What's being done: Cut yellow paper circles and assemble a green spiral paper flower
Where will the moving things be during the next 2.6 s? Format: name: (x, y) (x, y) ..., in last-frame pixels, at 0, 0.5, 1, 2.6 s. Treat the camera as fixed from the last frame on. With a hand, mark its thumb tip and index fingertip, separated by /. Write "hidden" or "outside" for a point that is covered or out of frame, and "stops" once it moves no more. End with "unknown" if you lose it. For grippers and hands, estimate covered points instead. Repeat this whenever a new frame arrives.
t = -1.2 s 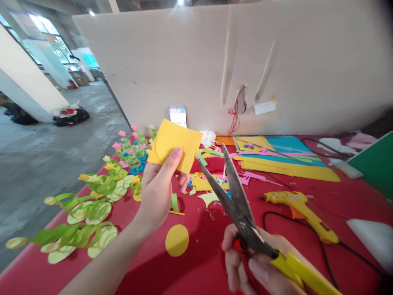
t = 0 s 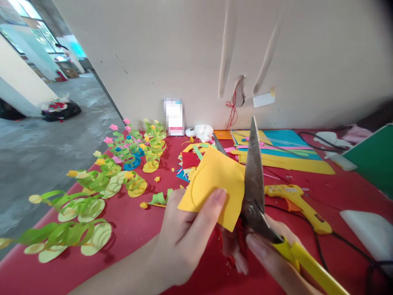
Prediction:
yellow paper piece with traced circle: (216, 185) (220, 189) (217, 186) (204, 180)
right hand: (232, 234)/(217, 226) (237, 227)/(220, 229) (240, 229)/(243, 254) (237, 223)/(240, 240)

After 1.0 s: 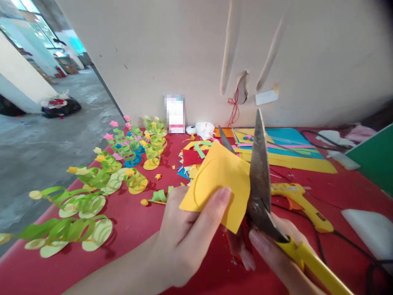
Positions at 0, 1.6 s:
yellow paper piece with traced circle: (219, 184) (207, 177)
left hand: (203, 199)/(214, 221) (215, 184)/(194, 219)
right hand: (243, 227)/(246, 252) (239, 221)/(242, 238)

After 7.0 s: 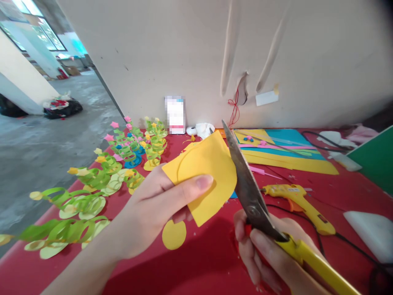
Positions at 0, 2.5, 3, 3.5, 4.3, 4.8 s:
yellow paper piece with traced circle: (204, 175) (202, 184) (173, 146) (237, 231) (255, 211) (248, 211)
large scissors with yellow and red handles: (258, 215) (261, 212) (267, 190) (274, 167) (300, 163) (301, 163)
left hand: (203, 182)/(191, 211) (214, 190)/(185, 210) (178, 151)/(157, 183) (242, 235)/(221, 247) (252, 211)/(241, 234) (242, 210)/(233, 233)
right hand: (238, 231)/(239, 241) (243, 222)/(242, 240) unknown

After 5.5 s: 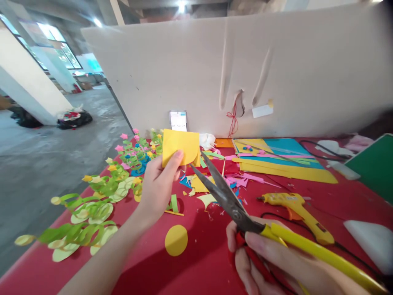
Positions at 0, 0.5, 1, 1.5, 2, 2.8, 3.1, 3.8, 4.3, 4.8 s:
yellow paper piece with traced circle: (181, 148) (191, 156) (209, 175) (211, 179) (211, 180) (209, 178) (208, 178) (204, 174) (209, 178) (208, 179)
large scissors with yellow and red handles: (242, 218) (248, 211) (250, 211) (249, 212) (248, 212) (252, 213) (253, 213) (253, 213) (251, 209) (253, 212)
left hand: (180, 153)/(177, 174) (188, 161)/(188, 184) (207, 185)/(202, 212) (209, 188)/(204, 220) (211, 190)/(207, 220) (207, 187)/(207, 219) (206, 186)/(205, 219) (199, 182)/(189, 213) (204, 185)/(193, 216) (204, 186)/(191, 219)
right hand: (237, 230)/(228, 248) (242, 217)/(231, 237) (239, 218)/(230, 230) (234, 222)/(224, 227) (233, 219)/(226, 227) (239, 222)/(233, 236) (238, 219)/(232, 232) (235, 222)/(235, 233) (238, 222)/(230, 230) (241, 223)/(233, 229)

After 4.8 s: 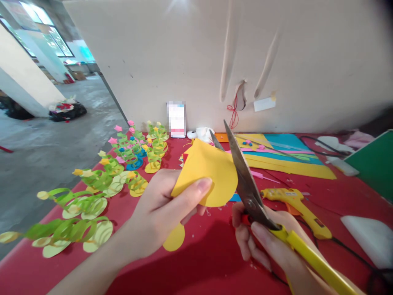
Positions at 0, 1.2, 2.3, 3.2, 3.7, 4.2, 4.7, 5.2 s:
yellow paper piece with traced circle: (208, 174) (195, 174) (193, 177) (189, 169) (228, 219) (239, 219) (242, 205) (167, 142)
large scissors with yellow and red handles: (255, 209) (254, 215) (255, 217) (272, 186) (284, 165) (275, 168) (286, 166) (253, 216)
left hand: (203, 182)/(187, 217) (190, 181)/(171, 211) (187, 184)/(160, 213) (183, 173)/(157, 199) (225, 220)/(206, 238) (241, 224)/(221, 237) (242, 210)/(229, 237) (174, 149)/(174, 180)
right hand: (242, 221)/(232, 227) (242, 225)/(241, 237) (244, 224)/(244, 242) unknown

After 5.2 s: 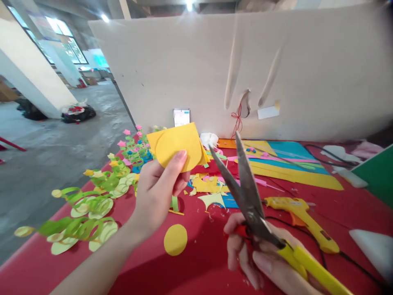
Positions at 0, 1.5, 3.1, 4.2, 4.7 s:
yellow paper piece with traced circle: (177, 148) (218, 186) (211, 183) (204, 183) (202, 181)
left hand: (183, 155)/(182, 184) (220, 195)/(219, 234) (213, 192)/(200, 236) (210, 190)/(184, 235) (207, 189)/(178, 228)
right hand: (238, 246)/(224, 239) (245, 234)/(238, 242) unknown

